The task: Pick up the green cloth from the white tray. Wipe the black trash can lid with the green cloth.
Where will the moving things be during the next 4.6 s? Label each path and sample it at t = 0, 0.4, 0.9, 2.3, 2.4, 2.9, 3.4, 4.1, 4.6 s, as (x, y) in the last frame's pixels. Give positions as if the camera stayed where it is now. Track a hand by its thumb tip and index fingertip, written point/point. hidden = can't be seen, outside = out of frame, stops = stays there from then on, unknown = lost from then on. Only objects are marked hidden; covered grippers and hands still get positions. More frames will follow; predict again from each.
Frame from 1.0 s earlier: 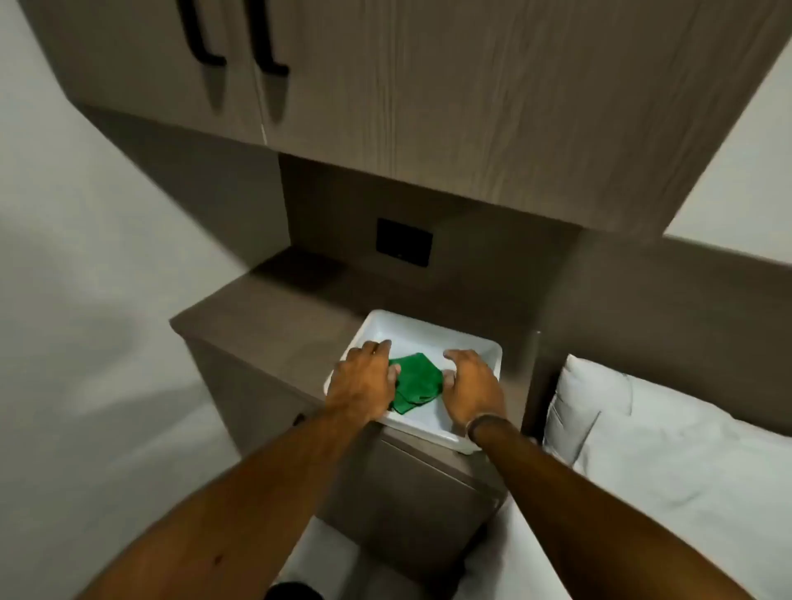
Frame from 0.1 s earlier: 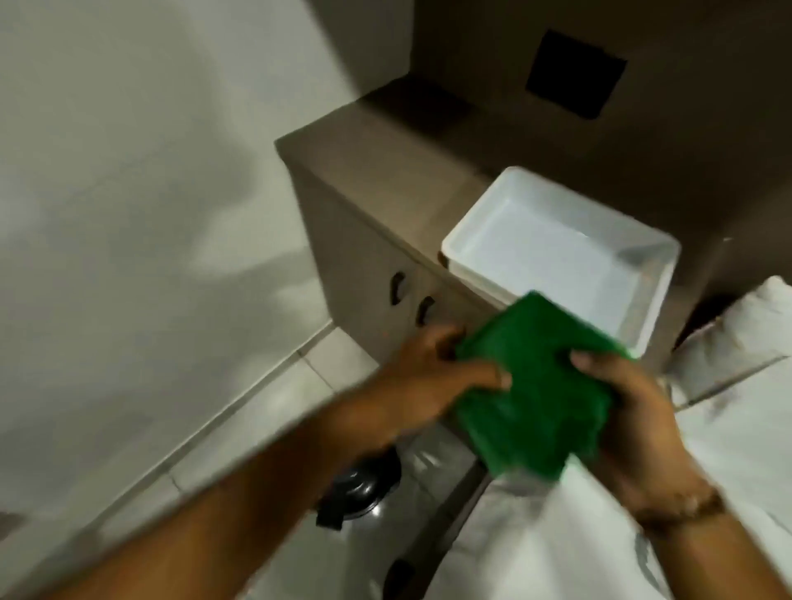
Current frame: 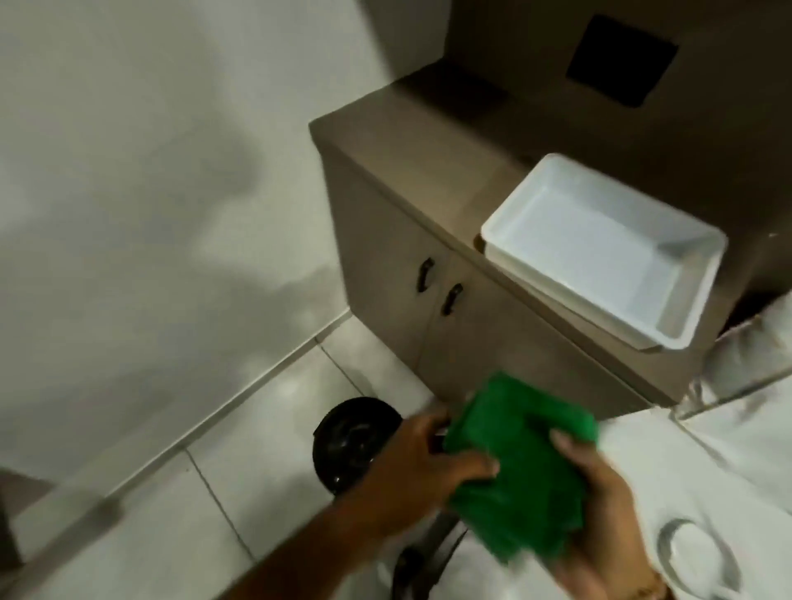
green cloth: (520, 465) (382, 516) (366, 432) (346, 457) (362, 436) (359, 433) (327, 427) (405, 469) (396, 493)
black lidded trash can: (356, 443) (356, 443) (346, 453) (351, 458) (351, 458) (351, 460) stops
left hand: (492, 471)/(489, 450) (340, 525)/(317, 496) (356, 494)/(311, 439) (356, 496)/(317, 439) stops
right hand: (540, 443)/(482, 414) (385, 498)/(379, 489) (357, 445)/(361, 413) (348, 468)/(343, 444) (365, 446)/(364, 426) (361, 442)/(363, 428) (330, 433)/(328, 420) (398, 451)/(410, 455) (389, 470)/(402, 473)

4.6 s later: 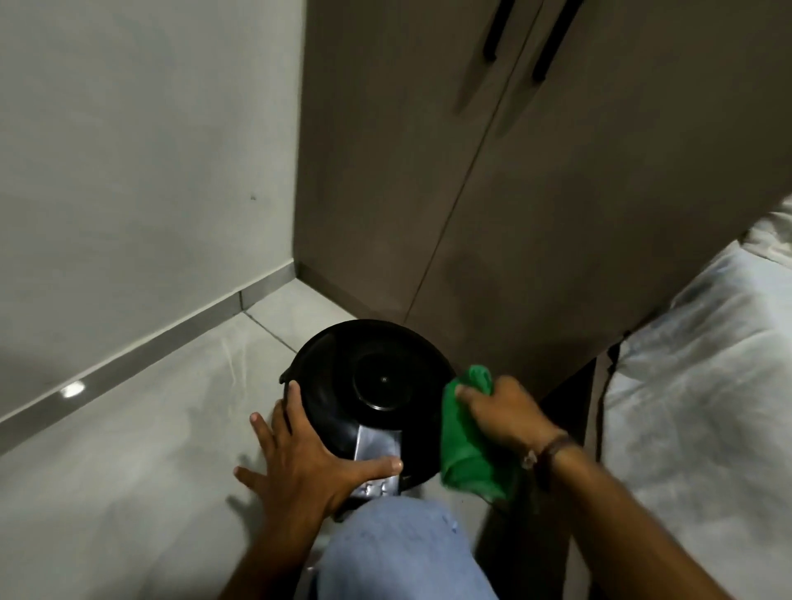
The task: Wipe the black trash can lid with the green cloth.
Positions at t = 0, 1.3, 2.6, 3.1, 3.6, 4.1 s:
green cloth: (470, 439) (419, 410) (368, 322) (426, 389) (423, 433) (348, 405)
black lidded trash can: (374, 403) (369, 402) (352, 394) (359, 400) (366, 402) (361, 396)
left hand: (407, 461)/(288, 380) (408, 455)/(277, 397) (336, 469)/(283, 344) (342, 480)/(290, 347) (340, 489)/(295, 348) (333, 471)/(280, 347)
right hand: (454, 390)/(469, 404) (416, 426)/(407, 384) (362, 330)/(364, 319) (417, 400)/(433, 377) (404, 446)/(428, 403) (301, 431)/(302, 381)

